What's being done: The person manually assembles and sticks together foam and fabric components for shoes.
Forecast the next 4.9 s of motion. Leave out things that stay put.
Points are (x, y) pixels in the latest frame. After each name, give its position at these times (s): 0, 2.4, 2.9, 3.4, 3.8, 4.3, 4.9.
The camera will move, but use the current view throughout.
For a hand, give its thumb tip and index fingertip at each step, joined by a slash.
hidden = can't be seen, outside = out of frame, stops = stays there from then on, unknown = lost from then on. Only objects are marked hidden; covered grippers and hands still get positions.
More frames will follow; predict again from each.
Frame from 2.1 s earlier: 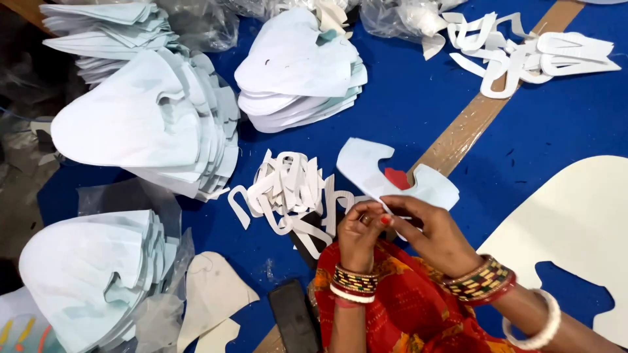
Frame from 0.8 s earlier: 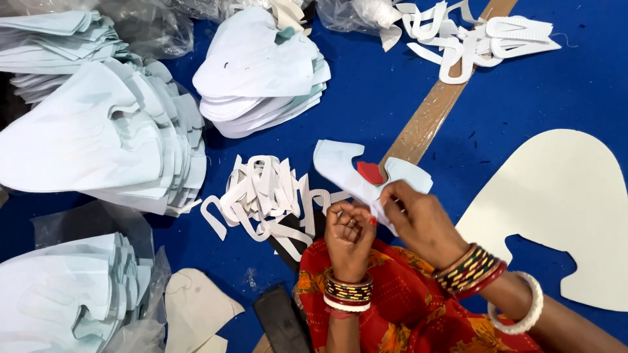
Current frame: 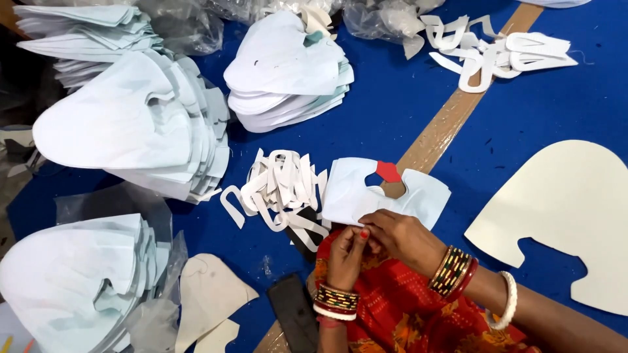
printed fabric shoe upper with orange and yellow stripes: (383, 201) (476, 87) outside (581, 274) (612, 308) (525, 260) (571, 222)
pale blue backing sheet: (378, 201) hidden hidden (329, 235) stops
right hand: (370, 229)/(364, 220) outside outside outside outside/(627, 236) (590, 302)/(576, 272) (607, 268)/outside

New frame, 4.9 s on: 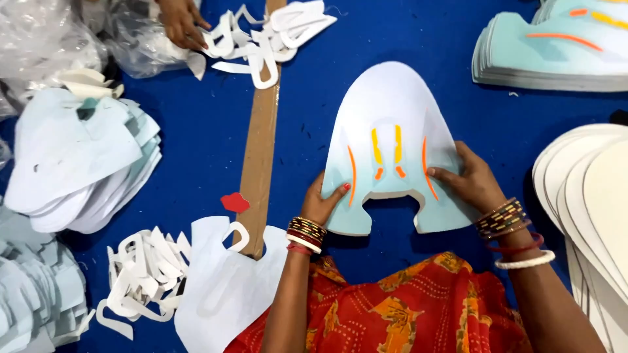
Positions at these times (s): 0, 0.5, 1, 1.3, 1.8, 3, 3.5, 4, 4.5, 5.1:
printed fabric shoe upper with orange and yellow stripes: (389, 147) (389, 151) (388, 151) (388, 154) (389, 156) (395, 155) (398, 157) (396, 158) (388, 154) (388, 154)
left hand: (349, 186)/(338, 169) (355, 189)/(345, 176) (354, 189)/(346, 177) (355, 189)/(345, 176) (355, 191)/(346, 178) (366, 214)/(355, 185) (364, 211)/(358, 197) (364, 212)/(359, 196) (374, 190)/(370, 177) (371, 185)/(342, 158)
right hand: (428, 171)/(452, 143) (426, 171)/(441, 152) (424, 171)/(441, 153) (424, 173)/(444, 152) (424, 176)/(445, 151) (440, 194)/(454, 179) (412, 191)/(417, 158) (410, 192)/(415, 160) (409, 188)/(414, 155) (396, 194)/(402, 158)

